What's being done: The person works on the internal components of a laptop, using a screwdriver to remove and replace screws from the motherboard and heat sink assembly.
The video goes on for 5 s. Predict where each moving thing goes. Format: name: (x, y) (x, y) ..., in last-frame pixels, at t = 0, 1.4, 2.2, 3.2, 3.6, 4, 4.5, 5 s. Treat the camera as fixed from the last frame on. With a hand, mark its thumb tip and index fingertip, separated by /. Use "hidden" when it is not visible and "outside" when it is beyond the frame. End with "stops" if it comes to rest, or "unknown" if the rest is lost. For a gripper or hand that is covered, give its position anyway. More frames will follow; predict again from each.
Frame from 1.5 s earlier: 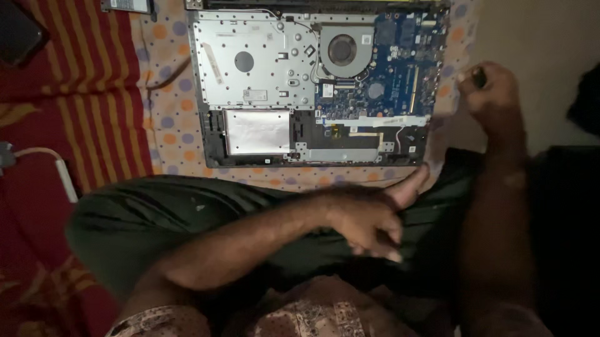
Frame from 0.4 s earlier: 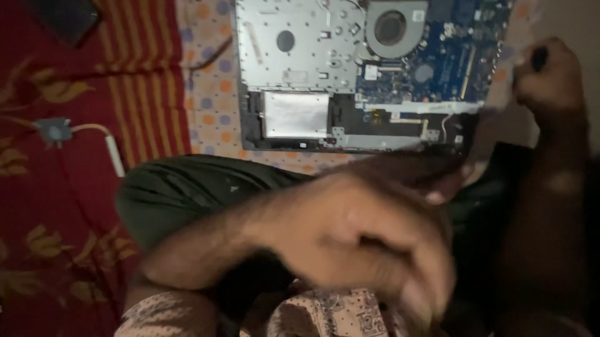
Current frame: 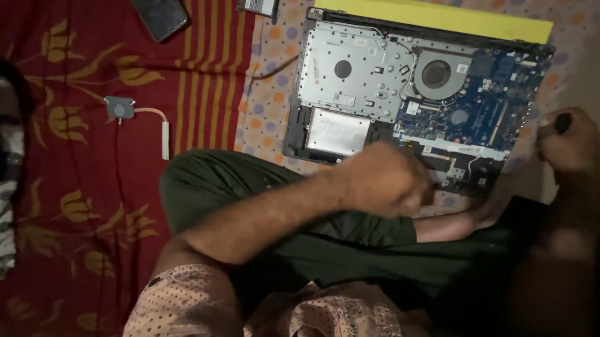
copper heat pipe heat sink: (147, 110) (139, 75) (449, 75) (445, 107) (424, 12) (446, 43) (439, 68) (436, 69)
black-handled screwdriver: (562, 123) outside (544, 205) (549, 170) (566, 109) (540, 122) (550, 123) (540, 126)
left hand: (418, 199)/(418, 198) (180, 97)/(150, 101) (372, 92)/(375, 86) (387, 134)/(390, 115) (362, 63)/(371, 65) (382, 75)/(394, 80) (381, 101)/(386, 108) (381, 106)/(386, 110)
right hand: (549, 131)/(550, 129) (587, 104)/(590, 93) (528, 179)/(532, 181) (537, 133)/(539, 142) (548, 83)/(552, 85) (528, 93)/(539, 92) (540, 95)/(547, 94) (529, 96)/(536, 97)

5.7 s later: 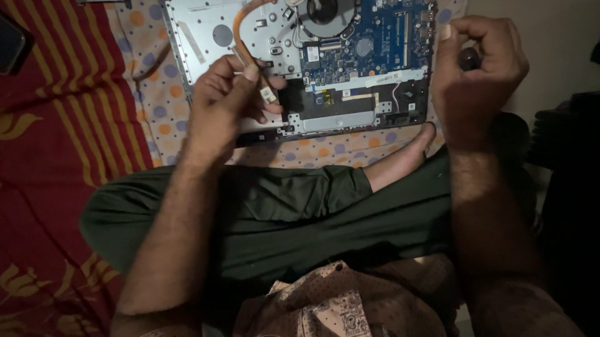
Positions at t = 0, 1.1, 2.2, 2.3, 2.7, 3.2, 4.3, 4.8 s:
copper heat pipe heat sink: (251, 7) (334, 48) (338, 54) (339, 54) (338, 52) (329, 45) (344, 123) (352, 106)
black-handled screwdriver: (469, 59) (423, 78) (403, 92) (404, 93) (403, 94) (405, 96) (398, 95) (389, 99)
left hand: (252, 69)/(263, 72) (302, 96)/(302, 87) (305, 97)/(305, 88) (305, 98)/(305, 89) (304, 95)/(302, 84) (285, 79)/(293, 65) (308, 106)/(306, 102) (303, 88)/(306, 73)
right hand: (454, 27)/(456, 27) (395, 54)/(410, 30) (364, 98)/(395, 41) (362, 100)/(396, 36) (359, 110)/(395, 35) (370, 99)/(401, 33) (361, 92)/(361, 75) (353, 111)/(347, 87)

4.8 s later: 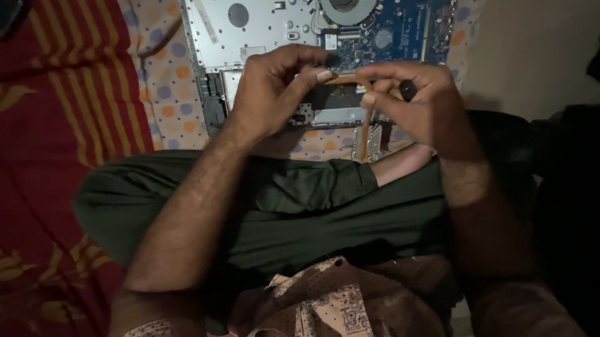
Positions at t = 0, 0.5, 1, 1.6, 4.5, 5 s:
copper heat pipe heat sink: (368, 94) (430, 36) outside outside (389, 12) (389, 12)
black-handled screwdriver: (406, 89) (487, 11) outside outside (423, 59) (423, 56)
left hand: (321, 71)/(323, 56) outside outside outside unknown
right hand: (368, 99)/(364, 74) (436, 14)/outside outside outside (402, 73)/(409, 55) (403, 69)/(406, 54)

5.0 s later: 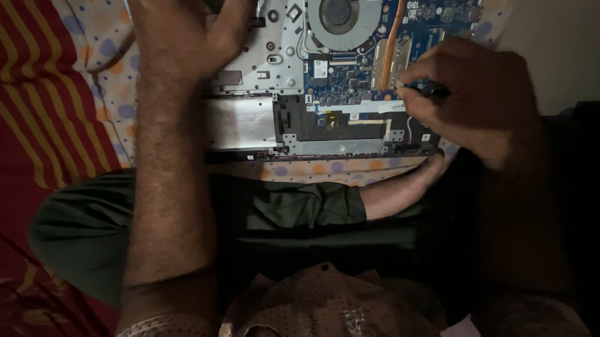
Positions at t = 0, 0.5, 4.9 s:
black-handled screwdriver: (428, 89) (431, 92) (416, 3)
left hand: outside/(223, 11) outside/(226, 15) (299, 21)/outside
right hand: (405, 100)/(410, 85) (403, 99)/(416, 93) (402, 27)/(415, 1)

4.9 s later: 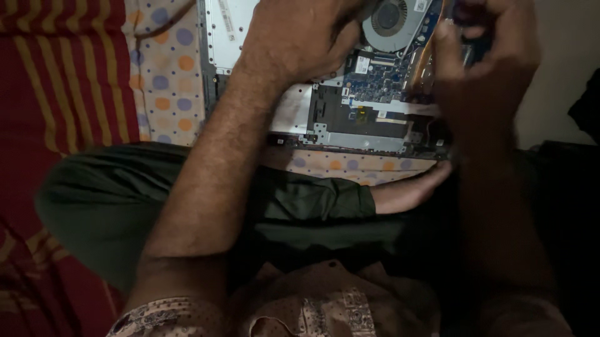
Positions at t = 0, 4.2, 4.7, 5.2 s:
black-handled screwdriver: (469, 14) (469, 92) (523, 69) (467, 90)
right hand: (452, 34)/(468, 12) (446, 104)/(460, 85) (511, 84)/(511, 77) (450, 88)/(453, 72)

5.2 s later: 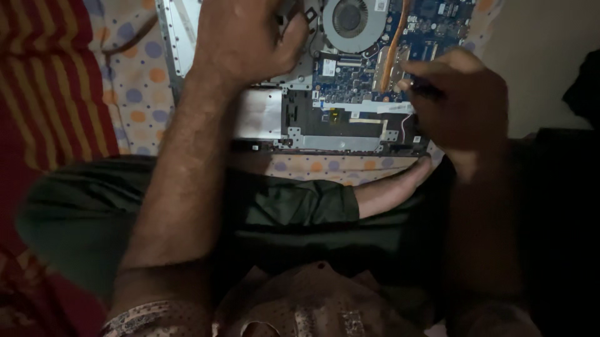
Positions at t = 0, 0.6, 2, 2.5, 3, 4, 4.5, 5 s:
black-handled screwdriver: (424, 88) (422, 87) outside hidden hidden (426, 49) stops
left hand: (290, 20)/(288, 7) (292, 27)/(299, 7) outside outside outside (356, 44)/outside (354, 41)/(368, 3) (351, 37)/outside
right hand: (408, 86)/(409, 70) (400, 81)/(406, 72) outside unknown

